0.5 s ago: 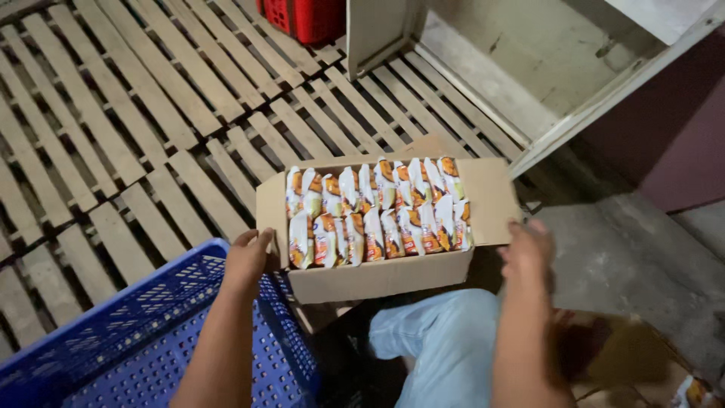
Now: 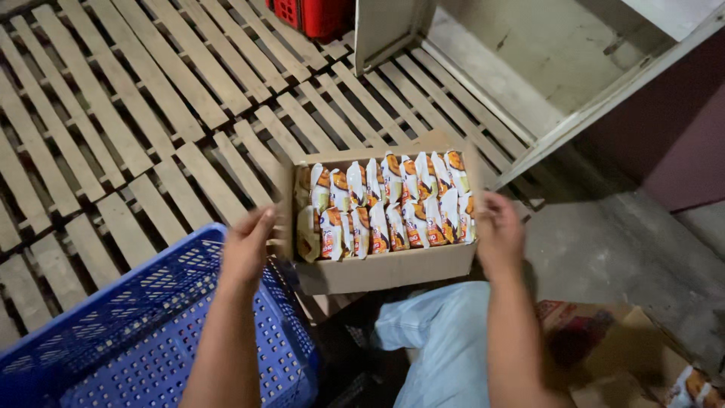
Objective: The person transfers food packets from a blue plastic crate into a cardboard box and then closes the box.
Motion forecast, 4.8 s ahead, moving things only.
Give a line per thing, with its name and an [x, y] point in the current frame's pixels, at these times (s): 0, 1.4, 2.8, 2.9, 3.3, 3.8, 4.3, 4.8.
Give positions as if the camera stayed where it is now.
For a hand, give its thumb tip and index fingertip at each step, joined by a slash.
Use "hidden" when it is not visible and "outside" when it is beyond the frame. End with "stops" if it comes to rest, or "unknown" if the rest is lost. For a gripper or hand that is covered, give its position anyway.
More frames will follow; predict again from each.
cardboard box of food packets: [383, 218] [384, 215] [356, 220] [350, 222] [345, 221] [345, 224] [358, 213] [357, 216]
left hand: [274, 217]/[284, 218] [341, 208]/[322, 207] [382, 234]/[348, 168] [378, 253]/[349, 179] [320, 260]/[292, 244] [327, 312]/[327, 302] [369, 272]/[350, 270] [363, 279]/[334, 232]
right hand: [484, 212]/[486, 202] [444, 211]/[450, 213] [411, 284]/[444, 263] [404, 290]/[420, 266] [393, 285]/[407, 271] [396, 281]/[413, 256] [403, 263]/[408, 255] [380, 255]/[384, 228]

